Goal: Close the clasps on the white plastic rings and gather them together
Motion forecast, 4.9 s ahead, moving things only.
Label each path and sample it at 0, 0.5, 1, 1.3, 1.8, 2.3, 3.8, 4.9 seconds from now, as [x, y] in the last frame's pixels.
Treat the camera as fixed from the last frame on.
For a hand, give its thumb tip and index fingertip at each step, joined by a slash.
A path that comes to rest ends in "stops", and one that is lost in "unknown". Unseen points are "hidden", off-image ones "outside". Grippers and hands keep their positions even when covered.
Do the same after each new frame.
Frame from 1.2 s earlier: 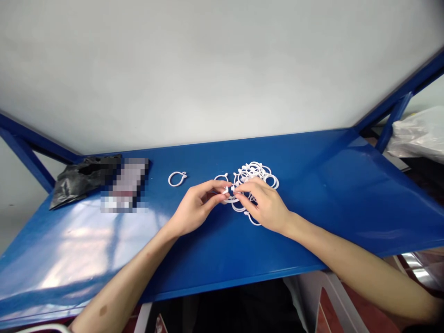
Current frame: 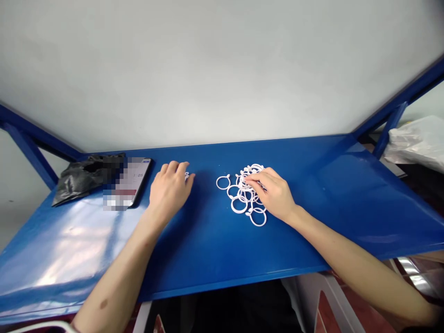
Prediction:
white plastic ring: [185, 175] [206, 182] [232, 193] [236, 199] [232, 190] [233, 200] hidden hidden
white plastic ring: [239, 204] [239, 204] [239, 204] [239, 204] [239, 204] hidden [230, 205] [228, 203]
left hand: [194, 174]/[190, 165] [210, 184]/[217, 178] [230, 195]/[235, 187] [231, 194]/[232, 193] [231, 191]/[229, 191] [232, 195]/[233, 197] [205, 178]/[203, 170] [206, 178]/[204, 170]
right hand: [247, 181]/[244, 182] [243, 190]/[239, 189] [239, 195]/[236, 191] [242, 193]/[235, 190] [242, 198]/[234, 186] [240, 205]/[230, 201] [231, 201]/[233, 169] [233, 200]/[236, 167]

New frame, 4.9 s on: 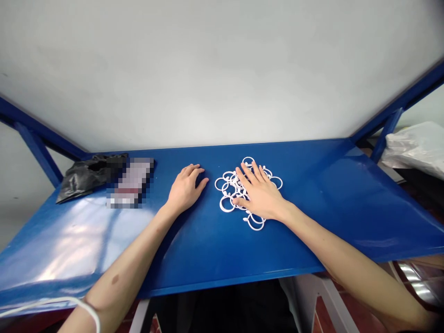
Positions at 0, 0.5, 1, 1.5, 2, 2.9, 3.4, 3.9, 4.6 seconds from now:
white plastic ring: [227, 203] [227, 203] [227, 203] [227, 203] [227, 203] [226, 200] [226, 199] [231, 200] [237, 203]
left hand: [206, 178]/[205, 171] [206, 179]/[205, 171] [206, 179]/[204, 171] [205, 179]/[203, 170] [205, 179]/[203, 171] [227, 207]/[224, 209] [230, 207]/[223, 209] [230, 206]/[226, 208] [231, 202]/[226, 210]
right hand: [232, 201]/[236, 169] [234, 201]/[238, 165] [258, 166]/[260, 162] [254, 169]/[254, 168] [244, 182]/[248, 184] [240, 188]/[242, 189] [240, 189]/[240, 188] [238, 204]/[232, 198] [239, 198]/[239, 204]

